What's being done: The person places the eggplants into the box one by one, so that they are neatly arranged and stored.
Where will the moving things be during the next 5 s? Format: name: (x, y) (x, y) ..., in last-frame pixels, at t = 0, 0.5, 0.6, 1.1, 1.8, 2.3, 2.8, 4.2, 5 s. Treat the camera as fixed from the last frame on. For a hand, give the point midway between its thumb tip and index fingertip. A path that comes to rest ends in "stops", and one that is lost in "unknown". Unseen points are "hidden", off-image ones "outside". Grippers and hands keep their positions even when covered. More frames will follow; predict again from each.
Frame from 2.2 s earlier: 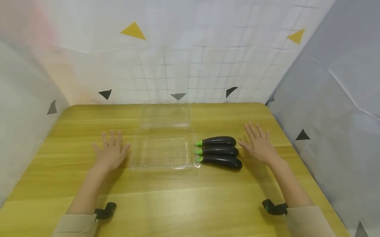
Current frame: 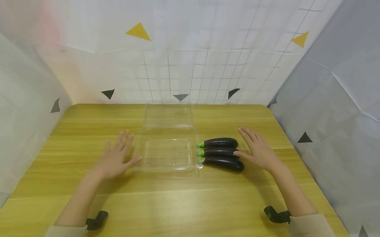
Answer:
right hand: (241, 141) (240, 143) (240, 143) (238, 143) (236, 147) (234, 155) (232, 163) (234, 165) (240, 163)

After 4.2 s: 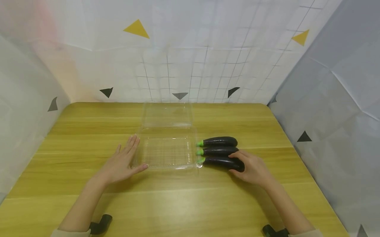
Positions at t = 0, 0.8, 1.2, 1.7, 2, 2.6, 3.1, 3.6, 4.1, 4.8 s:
dark purple eggplant: (223, 163) (228, 161) (231, 158) (230, 154) (228, 153) (220, 146) (211, 143) (199, 140) (191, 139) (178, 139)
right hand: (233, 165) (240, 163) (243, 160) (242, 156) (240, 155) (233, 150) (224, 146) (212, 143) (204, 141) (191, 141)

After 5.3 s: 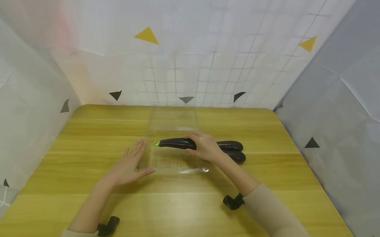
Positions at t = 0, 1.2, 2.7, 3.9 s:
right hand: (189, 144) (185, 146) (207, 149) (231, 154)

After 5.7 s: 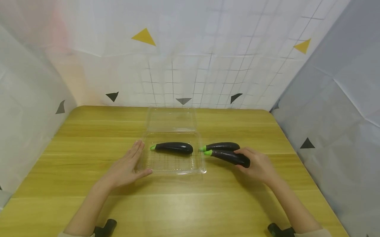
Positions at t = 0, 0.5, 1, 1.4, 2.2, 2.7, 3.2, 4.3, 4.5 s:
dark purple eggplant: (229, 156) (232, 148) (226, 146) (218, 144) (203, 143) (194, 143) (183, 148) (175, 156) (175, 155)
right hand: (239, 160) (244, 154) (238, 151) (231, 149) (215, 147) (206, 146) (196, 150) (186, 158) (186, 156)

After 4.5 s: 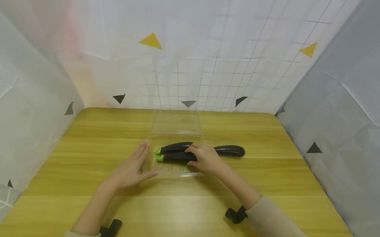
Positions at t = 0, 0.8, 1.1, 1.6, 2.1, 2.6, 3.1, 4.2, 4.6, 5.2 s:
right hand: (190, 158) (190, 159) (192, 156) (209, 150) (226, 147) (234, 145) (236, 144) (237, 151) (238, 154) (242, 151)

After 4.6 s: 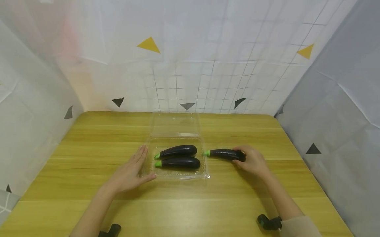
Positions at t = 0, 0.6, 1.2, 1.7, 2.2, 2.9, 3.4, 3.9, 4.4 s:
dark purple eggplant: (226, 154) (230, 151) (231, 147) (223, 145) (210, 149) (190, 159) (182, 168) (181, 170) (180, 171)
right hand: (237, 156) (241, 153) (243, 149) (236, 149) (223, 152) (203, 161) (194, 167) stops

